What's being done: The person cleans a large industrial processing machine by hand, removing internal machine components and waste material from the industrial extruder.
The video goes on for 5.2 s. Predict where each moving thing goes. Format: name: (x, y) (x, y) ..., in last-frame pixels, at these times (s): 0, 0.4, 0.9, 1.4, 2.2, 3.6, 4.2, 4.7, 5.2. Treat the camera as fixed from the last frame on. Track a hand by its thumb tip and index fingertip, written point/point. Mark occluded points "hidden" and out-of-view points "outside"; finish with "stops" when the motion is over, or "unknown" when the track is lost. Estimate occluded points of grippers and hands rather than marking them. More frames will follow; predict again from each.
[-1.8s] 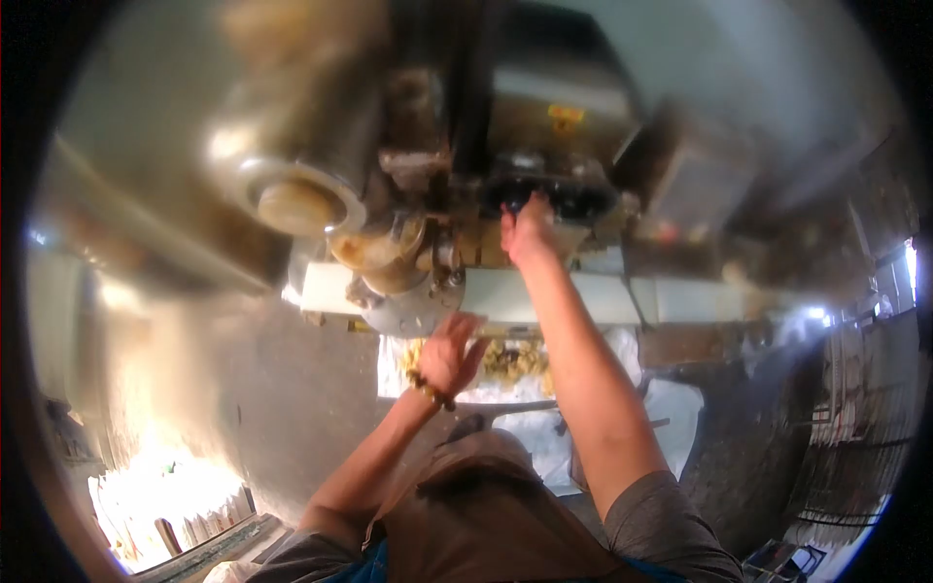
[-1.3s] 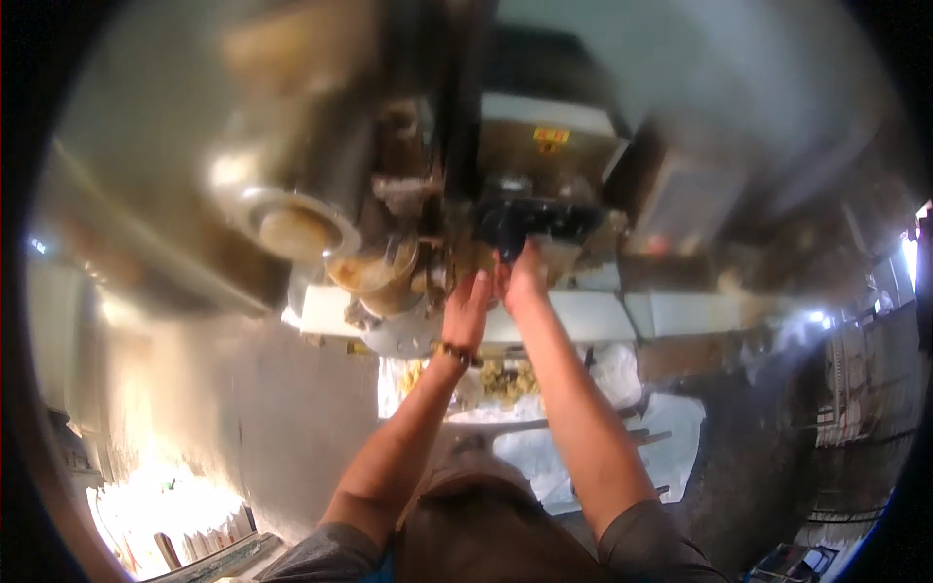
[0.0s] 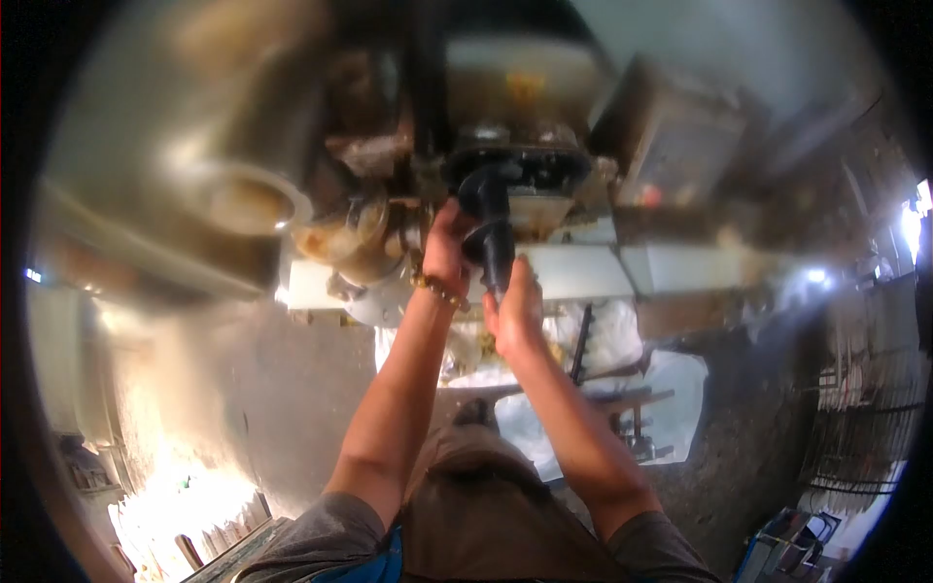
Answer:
large black spiral auger screw: (491, 213) (494, 216) (490, 225) (492, 242) (493, 256) (511, 321) (567, 365) (613, 436) (640, 467)
left hand: (456, 202)/(477, 209) (463, 178)/(504, 173) (460, 191)/(501, 189) (456, 207)/(504, 210) (463, 232)/(505, 229) (477, 319)/(525, 312) (586, 419)/(594, 408) (644, 470)/(640, 467) (651, 488)/(647, 481)
right hand: (526, 259)/(505, 274) (532, 257)/(507, 272) (523, 276)/(485, 293) (522, 297)/(486, 314) (527, 323)/(498, 331) (548, 397)/(517, 406) (597, 466)/(577, 466) (616, 516)/(605, 517) (631, 528)/(642, 513)

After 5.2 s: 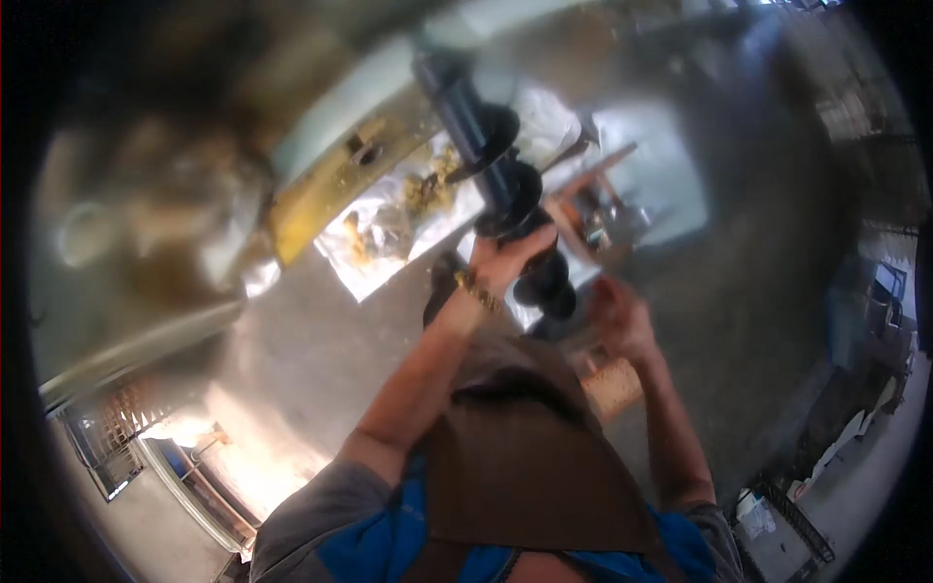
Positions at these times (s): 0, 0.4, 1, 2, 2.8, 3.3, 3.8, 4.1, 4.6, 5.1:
large black spiral auger screw: (507, 204) (555, 206) (581, 225) (593, 284) (584, 274) (581, 290) (568, 303) (563, 302) (548, 310) (631, 255)
left hand: (549, 228)/(542, 222) (575, 252)/(566, 229) (563, 276)/(559, 256) (629, 249)/(617, 255) (571, 271)/(566, 248) (537, 266)/(535, 268) (558, 233)/(551, 230) (602, 264)/(573, 261) (566, 272)/(563, 278) (550, 268)/(560, 261)
right hand: (590, 306)/(599, 279) (563, 208)/(570, 163) (552, 234)/(571, 200) (561, 287)/(585, 241) (565, 284)/(580, 252) (566, 303)/(581, 264) (551, 317)/(544, 289) (534, 324)/(533, 313) (545, 320)/(542, 298) (606, 258)/(630, 234)

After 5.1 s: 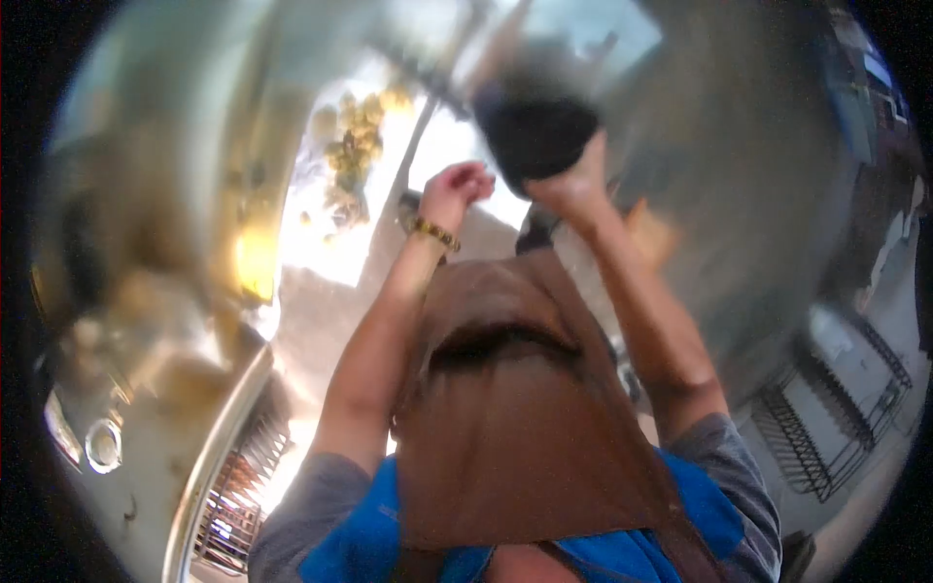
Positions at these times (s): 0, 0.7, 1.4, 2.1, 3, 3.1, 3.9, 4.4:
large black spiral auger screw: (539, 134) (575, 129) (548, 134) (613, 140) (630, 185) (636, 183) (614, 179) (606, 189)
left hand: (473, 183)/(482, 167) (546, 187)/(515, 138) (499, 171)/(485, 149) (528, 180)/(510, 159) (494, 178)/(495, 165) (483, 187)/(481, 174) (490, 224)/(484, 210) (474, 220)/(474, 222)
right hand: (500, 159)/(527, 105) (558, 108)/(576, 86) (541, 109)/(552, 86) (578, 132)/(604, 109) (660, 152)/(683, 132) (674, 149)/(694, 130) (692, 142)/(687, 135) (671, 139)/(665, 125)

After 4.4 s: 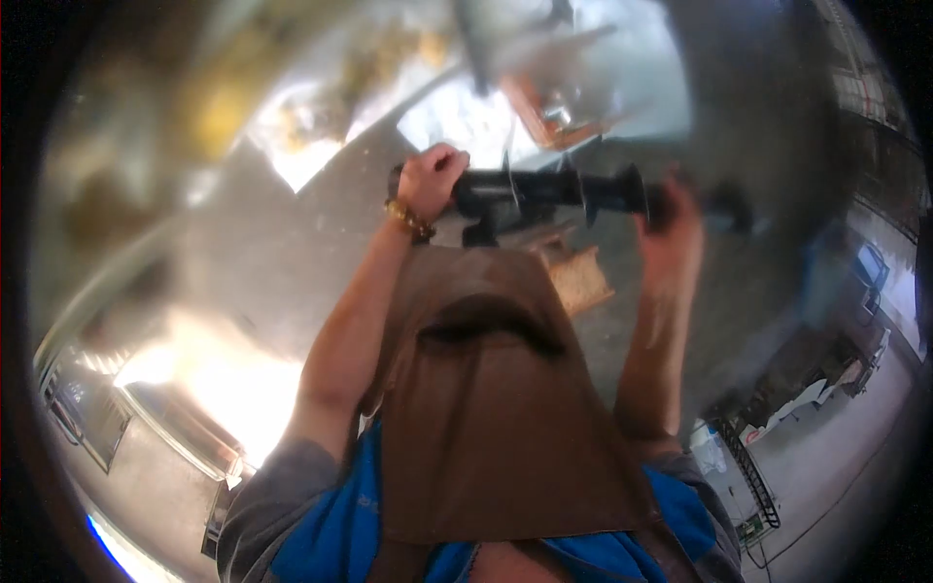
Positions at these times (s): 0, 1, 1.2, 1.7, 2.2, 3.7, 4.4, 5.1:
large black spiral auger screw: (598, 192) (628, 204) (618, 210) (606, 185) (612, 193) (583, 174) (571, 167) (571, 160)
left hand: (465, 158)/(462, 162) (534, 224)/(528, 205) (516, 240)/(523, 209) (501, 215)/(496, 209) (512, 251)/(481, 228) (497, 229)/(477, 202) (478, 214)/(460, 197) (474, 208)/(448, 177)
right hand: (674, 182)/(673, 171) (608, 186)/(634, 156) (603, 199)/(628, 168) (607, 157)/(636, 149) (628, 190)/(661, 161) (591, 148)/(603, 129) (600, 139)/(612, 120) (605, 133)/(623, 119)

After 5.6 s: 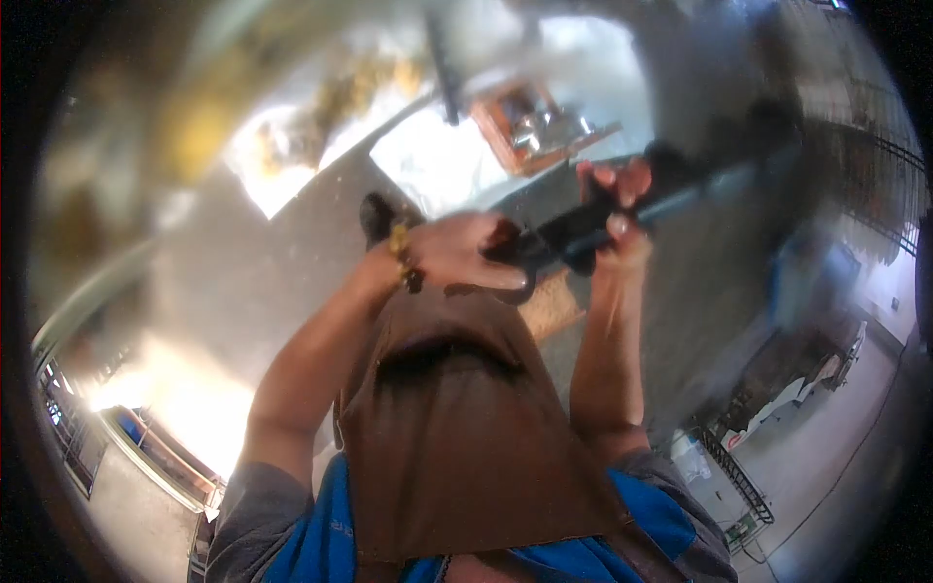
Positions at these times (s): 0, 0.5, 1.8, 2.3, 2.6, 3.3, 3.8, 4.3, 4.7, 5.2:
large black spiral auger screw: (605, 216) (591, 187) (534, 199) (485, 214) (392, 161) (428, 93) (388, 93) (394, 110) (404, 144) (433, 193)
left hand: (518, 269)/(512, 235) (533, 294)/(525, 256) (205, 96)/(183, 86) unknown
right hand: (608, 222)/(643, 182) (545, 217)/(578, 179) (530, 264)/(534, 239) (456, 278)/(476, 252) (300, 248)/(333, 219) (372, 171)/(393, 138) (314, 160)/(340, 136) (324, 176)/(357, 152) (341, 206)/(368, 191) (380, 251)/(402, 228)

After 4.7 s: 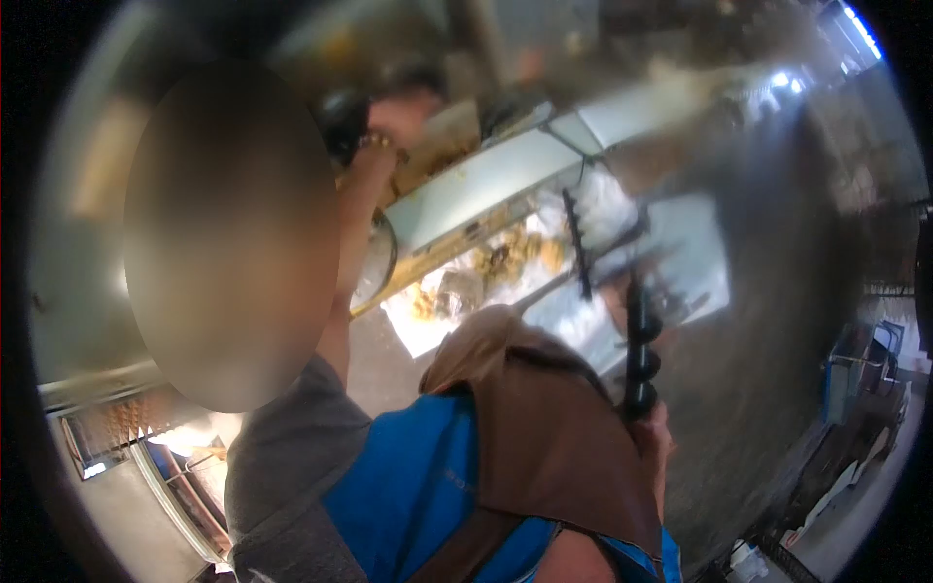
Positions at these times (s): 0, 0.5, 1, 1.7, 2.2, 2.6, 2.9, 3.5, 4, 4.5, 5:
large black spiral auger screw: (641, 364) (645, 383) (632, 379) (582, 329) (570, 323) (570, 325) (572, 322) (565, 309) stops
left hand: (434, 107)/(420, 96) (447, 139)/(446, 154) (542, 268)/(540, 284) (548, 316)/(550, 328) (542, 308)/(544, 320) (551, 306)/(553, 318) (556, 309)/(557, 319) (550, 318)/(552, 327) (542, 310)/(544, 320) (559, 320)/(562, 308) (565, 320)/(565, 305)
right hand: (625, 404)/(636, 395) (627, 423)/(636, 410) (626, 412)/(638, 394) (591, 349)/(592, 347) (578, 344)/(581, 339) (580, 344)/(582, 336) (584, 338)/(586, 324) (548, 295)/(555, 290) (552, 288)/(558, 290) (557, 301)/(552, 305) (581, 276)/(580, 286)

